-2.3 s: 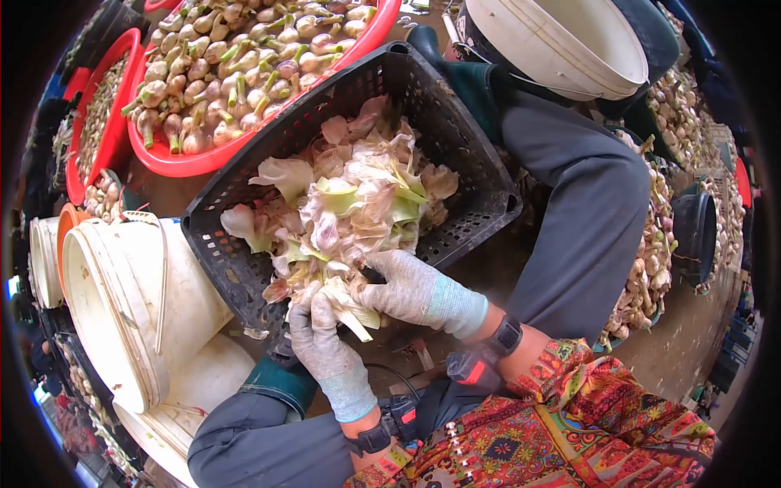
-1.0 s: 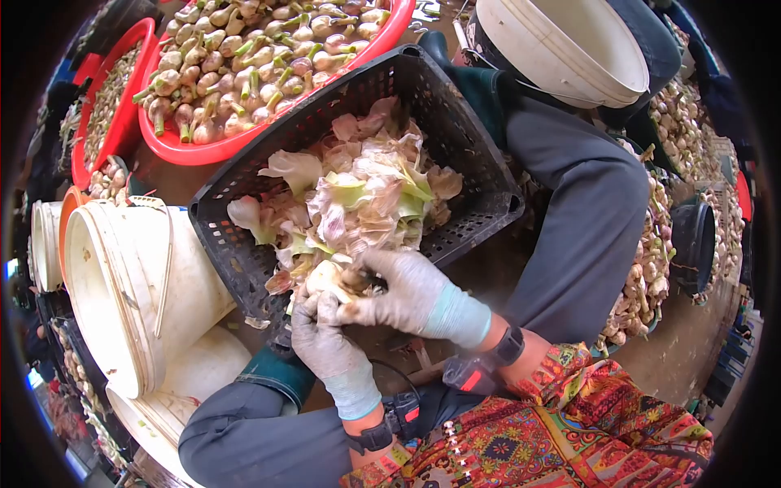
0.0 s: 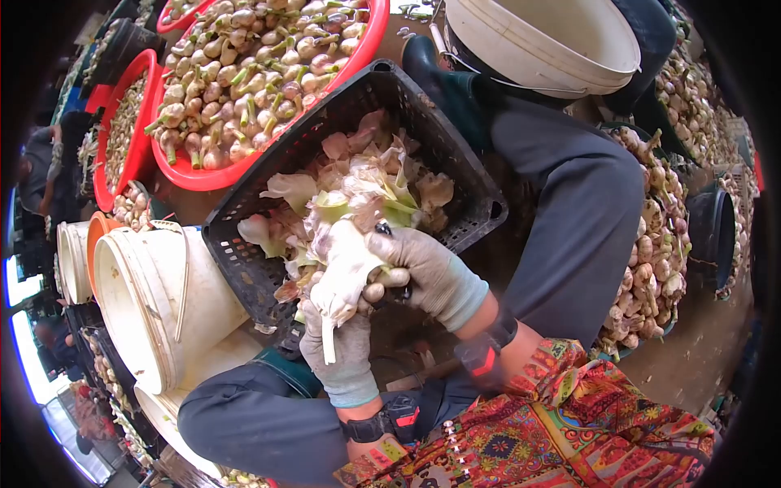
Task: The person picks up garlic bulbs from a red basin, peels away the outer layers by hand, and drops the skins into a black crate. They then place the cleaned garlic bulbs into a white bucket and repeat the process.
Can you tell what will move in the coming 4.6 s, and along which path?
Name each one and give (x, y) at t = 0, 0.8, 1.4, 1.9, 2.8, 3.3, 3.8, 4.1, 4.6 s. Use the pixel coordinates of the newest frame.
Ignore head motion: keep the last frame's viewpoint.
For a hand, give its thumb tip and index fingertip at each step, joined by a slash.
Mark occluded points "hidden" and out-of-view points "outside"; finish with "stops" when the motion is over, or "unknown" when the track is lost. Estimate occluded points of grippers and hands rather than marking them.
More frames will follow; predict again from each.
garlic bulb with long pale stem: (334, 296) (315, 283) (322, 300) (310, 289) (530, 77) (530, 77) hidden hidden hidden
garlic bulb with short green stem: hidden hidden hidden hidden hidden (316, 65) (331, 277) (321, 323) (321, 332)
small black-handled knife: (387, 244) (385, 242) (384, 240) (403, 231) hidden hidden hidden hidden hidden
left hand: (302, 308)/(318, 272) (314, 299)/(308, 269) (297, 326)/(302, 284) (284, 311)/(315, 283) (233, 142)/(232, 139) (422, 77)/(411, 71) (296, 260)/(324, 252) (284, 300)/(316, 297) (297, 311)/(311, 313)
right hand: (373, 232)/(360, 248) (359, 274)/(364, 264) (363, 237)/(352, 241) (377, 242)/(369, 234) (372, 219)/(368, 221) (375, 206)/(367, 216) (365, 292)/(344, 244) (354, 334)/(323, 302) (345, 321)/(346, 322)

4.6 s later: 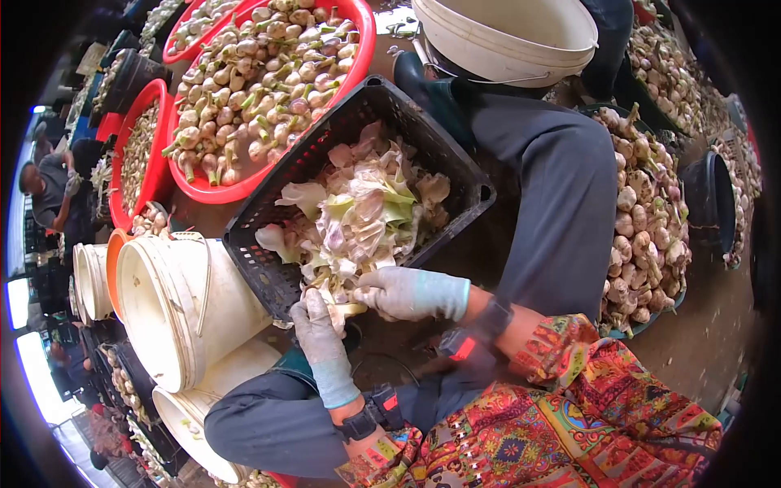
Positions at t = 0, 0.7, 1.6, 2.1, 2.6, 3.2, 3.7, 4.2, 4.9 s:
garlic bulb with short green stem: (333, 312) (339, 299) (280, 311) (315, 280) (334, 276) (250, 310) hidden hidden hidden
pinkish garlic bulb with long green stem: hidden hidden hidden hidden hidden hidden hidden (253, 140) (325, 310)
small black-handled knife: hidden (361, 284) (353, 275) (348, 269) (357, 249) hidden hidden hidden hidden
left hand: (311, 292)/(325, 298) (314, 286)/(327, 274) (251, 339)/(269, 301) (304, 297)/(313, 273) (339, 303)/(328, 286) (263, 337)/(262, 317) (138, 235)/(144, 217) (259, 136)/(259, 132) (282, 299)/(310, 289)
right hand: (355, 298)/(356, 302) (353, 301)/(356, 280) (370, 240)/(365, 215) (335, 279)/(346, 268) (344, 255)/(346, 246) (365, 241)/(357, 225) (350, 261)/(363, 254) (350, 246)/(353, 241) (365, 301)/(338, 270)

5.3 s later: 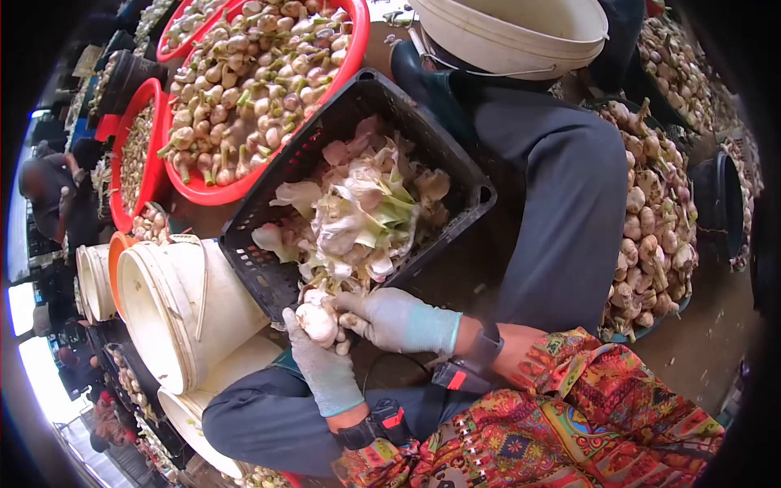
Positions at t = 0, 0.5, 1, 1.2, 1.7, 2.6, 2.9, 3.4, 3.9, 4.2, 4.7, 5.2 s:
pinkish garlic bulb with long green stem: (317, 321) (327, 322) (328, 314) (333, 301) (306, 310) (316, 299) (315, 291) (312, 298) (314, 295) (304, 293) (226, 362) hidden
small black-handled knife: hidden hidden (362, 277) (358, 272) (350, 281) (343, 281) (347, 265) (349, 278) (348, 246) (336, 292) hidden hidden
left hand: (283, 311)/(312, 307) (291, 311)/(324, 302) (311, 319)/(321, 295) (332, 305)/(333, 288) (290, 326)/(289, 299) (314, 310)/(309, 292) (303, 311)/(306, 287) (314, 316)/(317, 293) (312, 319)/(317, 291) (305, 311)/(312, 291) (228, 383)/(227, 357) (205, 150)/(208, 144)
right hand: (346, 320)/(330, 302) (356, 325)/(354, 309) (347, 303)/(342, 279) (335, 288)/(337, 274) (338, 307)/(340, 280) (339, 294)/(344, 278) (338, 278)/(326, 250) (328, 292)/(335, 267) (338, 253)/(340, 243) (327, 296)/(330, 281) (342, 272)/(333, 254) (345, 271)/(355, 261)

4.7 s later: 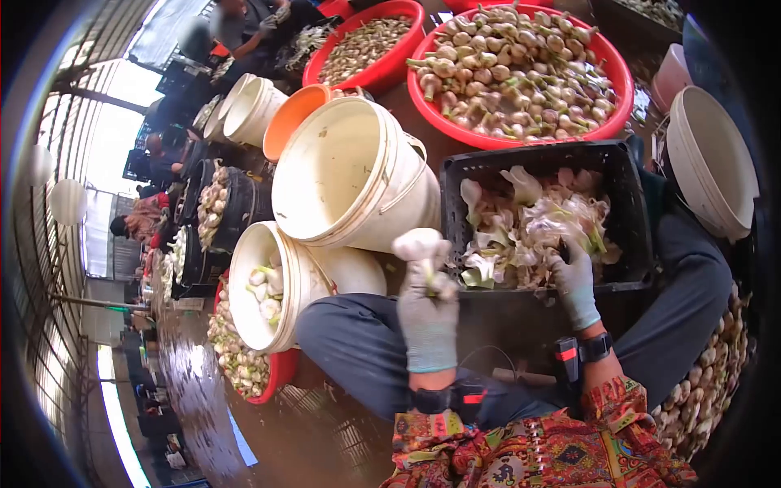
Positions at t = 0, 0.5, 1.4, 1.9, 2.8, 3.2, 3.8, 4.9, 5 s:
garlic bulb with thick green stem: hidden hidden (548, 120) (539, 224) (518, 269) (522, 273) (520, 258) (530, 252) (520, 255)
small black-handled knife: hidden hidden hidden hidden hidden hidden hidden (543, 259) (559, 248)
left hand: (408, 262)/(419, 244) (504, 96)/(501, 94) (555, 127)/(549, 118) (534, 196)/(533, 214) (513, 239)/(514, 264) (525, 250)/(525, 259) (512, 257)/(515, 245) (529, 268)/(523, 251) (518, 273)/(512, 259)
right hand: (551, 256)/(551, 240) (543, 259)/(549, 257) (556, 238)/(552, 236) (556, 255)/(560, 222) (532, 273)/(523, 271) (531, 284)/(536, 274) (558, 249)/(560, 245) (538, 260)/(548, 253) (549, 243)/(559, 239)

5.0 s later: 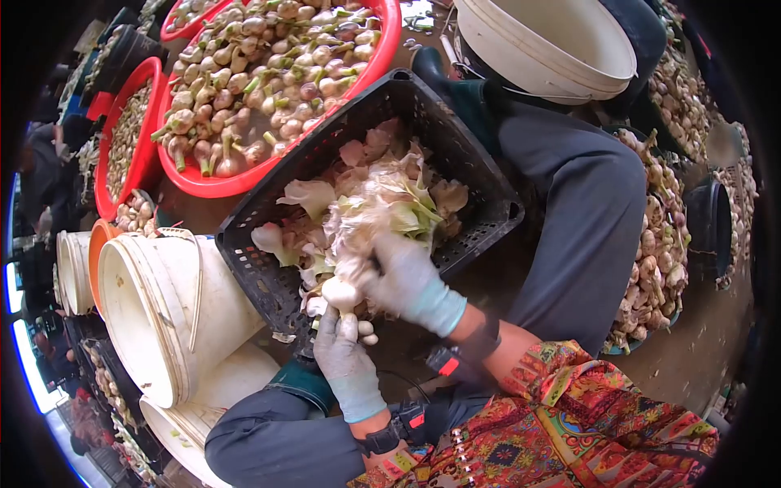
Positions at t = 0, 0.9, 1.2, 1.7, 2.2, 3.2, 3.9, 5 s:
garlic bulb with thick green stem: (342, 293) (363, 266) (350, 284) (237, 364) hidden hidden hidden hidden
round white garlic bulb: hidden hidden hidden hidden hidden (335, 307) (349, 324) (320, 339)
small black-handled knife: (376, 264) (385, 250) (379, 257) hidden hidden hidden hidden hidden
left hand: (349, 317)/(337, 300) (331, 303)/(343, 308) (351, 306)/(348, 289) (251, 387)/(248, 368) (188, 150)/(192, 145) (300, 311)/(326, 296) (327, 326)/(348, 307) (296, 363)/(312, 332)
right hand: (360, 267)/(369, 253) (353, 285)/(352, 247) (349, 282)/(350, 259) (367, 266)/(361, 260) (366, 274)/(371, 267) (375, 319)/(357, 286) (377, 335)/(377, 315) (383, 253)/(383, 222)

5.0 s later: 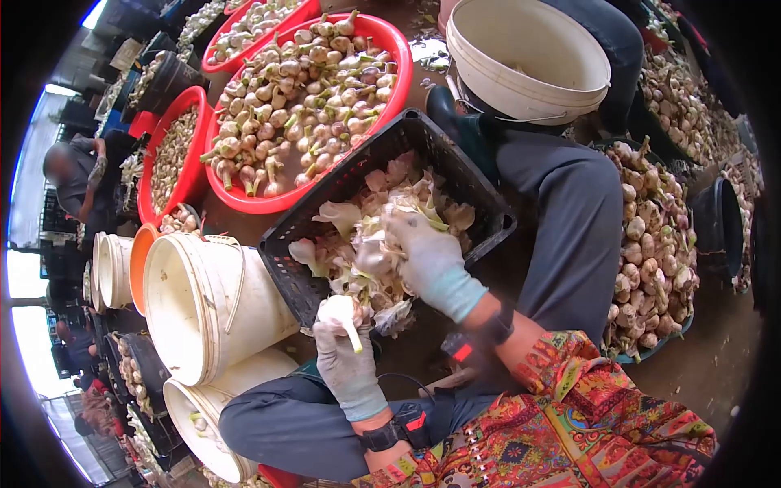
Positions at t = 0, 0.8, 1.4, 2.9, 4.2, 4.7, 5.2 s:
round white garlic bulb: (337, 312) (364, 289) (353, 294) hidden hidden hidden hidden
small black-handled knife: hidden (382, 285) (388, 259) hidden hidden hidden hidden
left hand: (316, 328)/(332, 308) (367, 307)/(354, 293) (348, 312)/(353, 297) (161, 372)/(164, 344) (326, 283)/(348, 295) (355, 306)/(346, 308) (364, 304)/(362, 300)
right hand: (392, 251)/(392, 228) (370, 292)/(378, 279) (369, 274)/(374, 266) (387, 277)/(385, 265) (391, 311)/(361, 274) (380, 322)/(369, 298) (384, 317)/(375, 307)

